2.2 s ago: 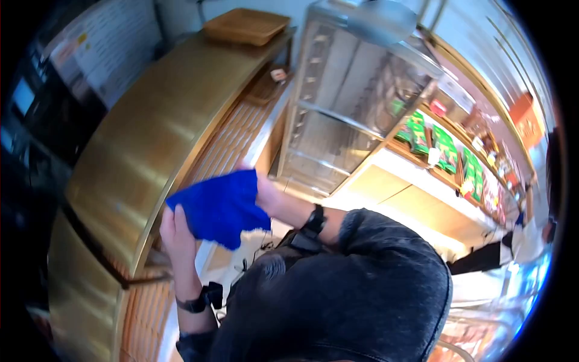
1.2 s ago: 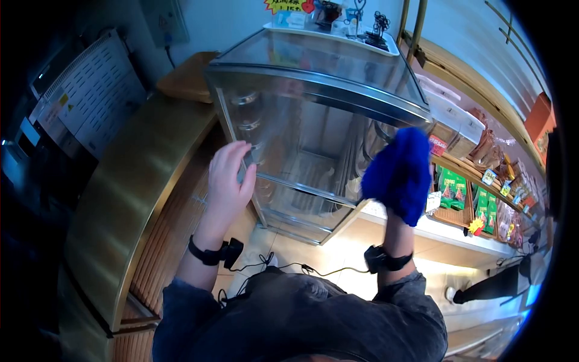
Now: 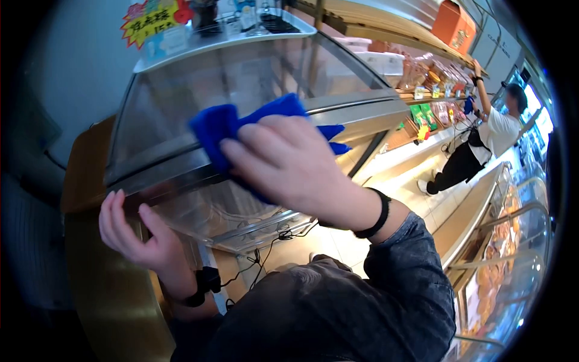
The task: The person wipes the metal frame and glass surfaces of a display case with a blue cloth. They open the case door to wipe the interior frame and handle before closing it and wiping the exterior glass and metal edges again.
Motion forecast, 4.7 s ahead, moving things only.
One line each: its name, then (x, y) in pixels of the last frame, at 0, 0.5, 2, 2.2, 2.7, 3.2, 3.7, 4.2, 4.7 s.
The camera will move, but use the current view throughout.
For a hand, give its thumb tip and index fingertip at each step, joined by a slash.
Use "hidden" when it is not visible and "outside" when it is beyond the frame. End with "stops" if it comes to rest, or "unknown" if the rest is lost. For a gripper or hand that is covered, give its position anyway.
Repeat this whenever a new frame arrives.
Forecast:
blue cleaning cloth: (242, 127) (275, 120) (403, 132) (397, 130) (348, 119) (378, 134) (360, 134) (349, 136) (284, 166)
left hand: (137, 202)/(119, 188) (146, 200)/(123, 188) (145, 197)/(122, 184) (147, 199)/(124, 185) (152, 204)/(134, 180) (150, 204)/(132, 181) (153, 205)/(132, 181) stops
right hand: (251, 170)/(235, 143) (304, 143)/(297, 131) (401, 130)/(402, 120) (395, 131)/(402, 118) (340, 136)/(347, 115) (386, 129)/(395, 119) (364, 136)/(373, 126) (351, 139)/(360, 124) (293, 169)/(294, 156)

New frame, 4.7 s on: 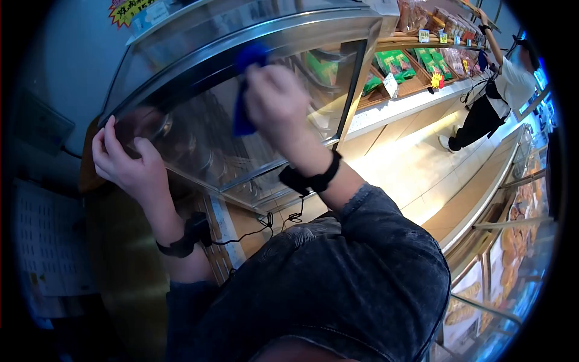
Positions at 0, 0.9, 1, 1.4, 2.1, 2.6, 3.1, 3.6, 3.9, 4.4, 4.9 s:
blue cleaning cloth: (247, 77) (311, 60) (294, 67) (163, 133) (202, 110) (190, 111) (137, 158) (207, 177) (153, 159) (138, 147) (135, 135)
left hand: (134, 136)/(114, 113) (133, 139)/(115, 114) (132, 142)/(114, 115) (129, 151)/(112, 118) (126, 152)/(110, 122) (141, 176)/(124, 165) (163, 187)/(160, 174) (152, 200)/(147, 188) (150, 200)/(146, 189) (150, 197)/(148, 185) (161, 177)/(151, 169)
right hand: (259, 81)/(254, 64) (308, 61)/(310, 43) (302, 58)/(305, 41) (177, 127)/(171, 121) (205, 106)/(194, 89) (191, 104)/(174, 88) (135, 149)/(118, 146) (198, 184)/(185, 181) (163, 164)/(146, 160) (152, 151)/(127, 145) (148, 132)/(123, 123)

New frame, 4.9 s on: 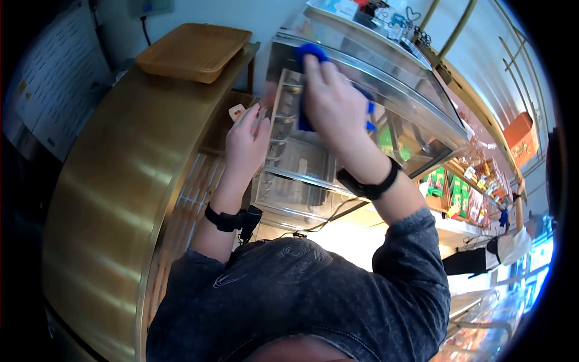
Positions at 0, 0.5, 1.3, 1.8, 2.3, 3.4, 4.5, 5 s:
blue cleaning cloth: (309, 72) (336, 87) (419, 147) (381, 207) (392, 221) (371, 241) (415, 208) (437, 166)
left hand: (265, 117)/(258, 103) (269, 119)/(260, 102) (279, 130)/(268, 105) (355, 161)/(355, 146) (373, 203)/(374, 203) (357, 220)/(359, 213) (392, 178)/(389, 173) (441, 159)/(446, 145)
right hand: (319, 82)/(313, 56) (343, 93)/(339, 68) (424, 140)/(430, 125) (403, 190)/(386, 176) (412, 209)/(396, 195) (379, 223)/(368, 232) (415, 192)/(411, 194) (442, 154)/(437, 153)

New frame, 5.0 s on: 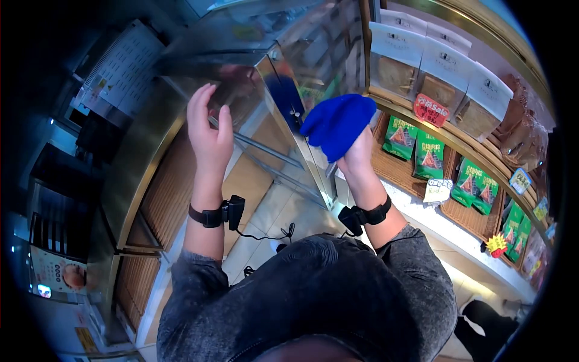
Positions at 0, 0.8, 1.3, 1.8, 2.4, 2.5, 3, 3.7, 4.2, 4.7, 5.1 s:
blue cleaning cloth: (338, 124) (304, 102) (303, 110) (306, 115) (318, 117) (307, 118) (326, 152) (302, 139) (328, 145) (300, 94) (323, 169)
left hand: (225, 104)/(216, 86) (235, 82)/(226, 55) (236, 86)/(224, 56) (236, 84)/(225, 55) (239, 85)/(227, 57) (239, 84)/(226, 56) (242, 84)/(228, 55) (249, 85)/(229, 54) (245, 84)/(229, 53) (246, 85)/(229, 53) (250, 83)/(228, 53)
right hand: (351, 104)/(336, 102) (289, 104)/(281, 96) (288, 117)/(284, 104) (288, 125)/(287, 113) (313, 119)/(315, 108) (298, 119)/(302, 108) (322, 149)/(321, 145) (293, 155)/(291, 141) (325, 141)/(325, 134) (295, 95)/(294, 82) (321, 167)/(323, 158)

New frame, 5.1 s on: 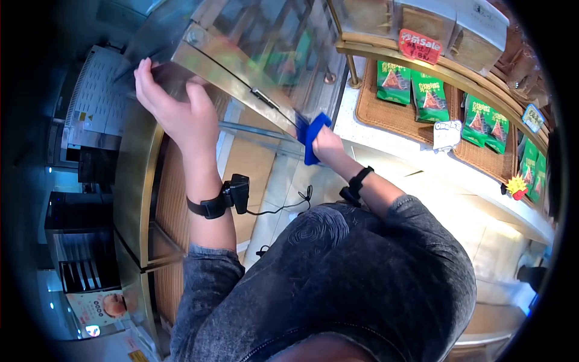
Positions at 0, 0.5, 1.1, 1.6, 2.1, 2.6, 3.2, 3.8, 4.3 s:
blue cleaning cloth: (315, 135) (262, 83) (314, 129) (217, 63) (167, 43) (135, 56) (129, 72) (137, 136) (150, 142)
left hand: (187, 76)/(149, 56) (185, 78)/(151, 57) (183, 81)/(146, 59) (179, 88)/(142, 64) (156, 106)/(140, 93) (150, 97)/(143, 93) (121, 122)/(121, 116) (125, 143)/(140, 120) (136, 133)/(139, 135)
right hand: (312, 133)/(312, 123) (255, 94)/(260, 79) (315, 119)/(310, 116) (207, 85)/(198, 55) (182, 65)/(157, 51) (146, 78)/(131, 63) (113, 101)/(113, 96) (129, 121)/(130, 119) (171, 118)/(173, 123)

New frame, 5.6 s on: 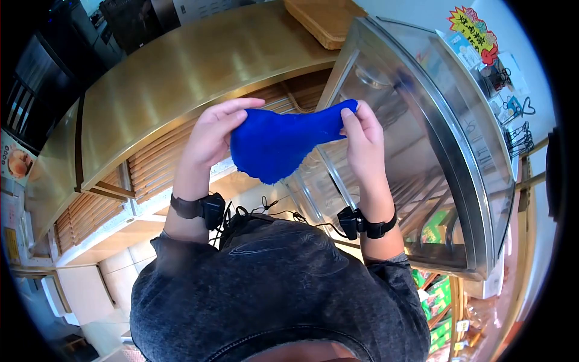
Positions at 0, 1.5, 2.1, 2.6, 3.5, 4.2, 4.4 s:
blue cleaning cloth: (280, 140) (350, 166) (433, 281) (485, 261) (426, 94) (399, 54) (435, 89)
left hand: (245, 110)/(259, 94) (359, 136)/(358, 131) (435, 216)/(441, 209) (433, 176)/(439, 177) (371, 112)/(380, 102) (363, 120)/(371, 106) (379, 137)/(381, 131)
right hand: (344, 108)/(336, 109) (356, 187)/(363, 162) (437, 294)/(447, 267) (477, 263)/(495, 255) (410, 99)/(424, 74) (367, 56)/(376, 53) (407, 97)/(416, 94)

